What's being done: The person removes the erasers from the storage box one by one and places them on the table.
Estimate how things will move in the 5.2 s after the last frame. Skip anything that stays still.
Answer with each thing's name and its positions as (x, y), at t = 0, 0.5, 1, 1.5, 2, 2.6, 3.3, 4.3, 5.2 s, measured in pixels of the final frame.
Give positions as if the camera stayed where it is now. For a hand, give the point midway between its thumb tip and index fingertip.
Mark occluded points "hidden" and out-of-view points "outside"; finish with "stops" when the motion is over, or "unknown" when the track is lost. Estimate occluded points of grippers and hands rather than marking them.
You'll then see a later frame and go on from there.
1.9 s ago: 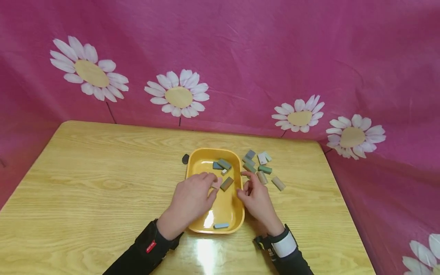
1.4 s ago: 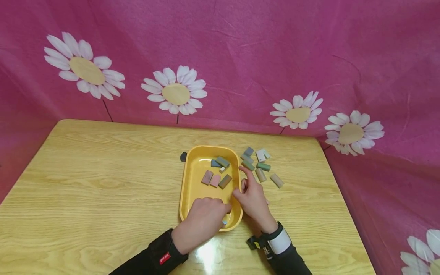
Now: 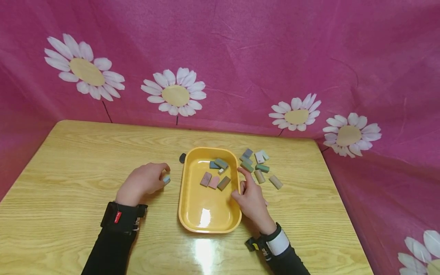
mauve eraser: (206, 179) (206, 179) (202, 173) (198, 167) (165, 171) (164, 175) stops
gray-green eraser: (221, 163) (221, 163) (221, 163) (221, 163) (221, 163) (221, 163) hidden (168, 156) (163, 158)
left hand: (174, 174) (191, 164) (215, 180) (203, 170) (173, 173) (201, 154) (222, 168) (177, 153) (214, 177)

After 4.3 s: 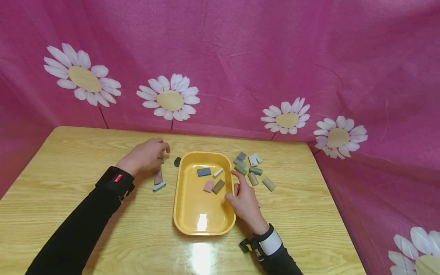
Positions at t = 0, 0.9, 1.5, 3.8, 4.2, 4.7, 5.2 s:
pink eraser: (209, 186) (209, 186) (209, 186) hidden (204, 188) (185, 179) (167, 170)
left hand: (172, 156) (208, 179) (183, 168) unknown

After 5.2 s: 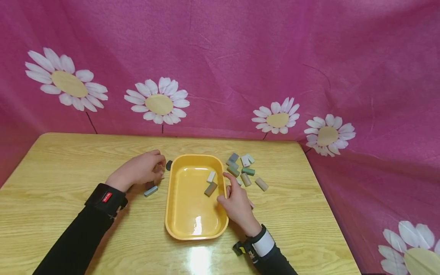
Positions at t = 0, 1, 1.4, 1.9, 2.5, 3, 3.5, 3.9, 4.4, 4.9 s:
white eraser: (211, 176) hidden hidden hidden hidden (163, 157) (162, 158) (160, 158) (160, 158) hidden
brown eraser: (210, 189) (210, 189) (210, 189) (210, 189) (210, 189) (210, 189) (210, 189) (210, 192) (202, 193) hidden
left hand: (170, 170) (211, 182) (211, 178) (210, 175) (182, 159) (173, 155) (197, 155) (212, 195) (203, 192) (171, 180)

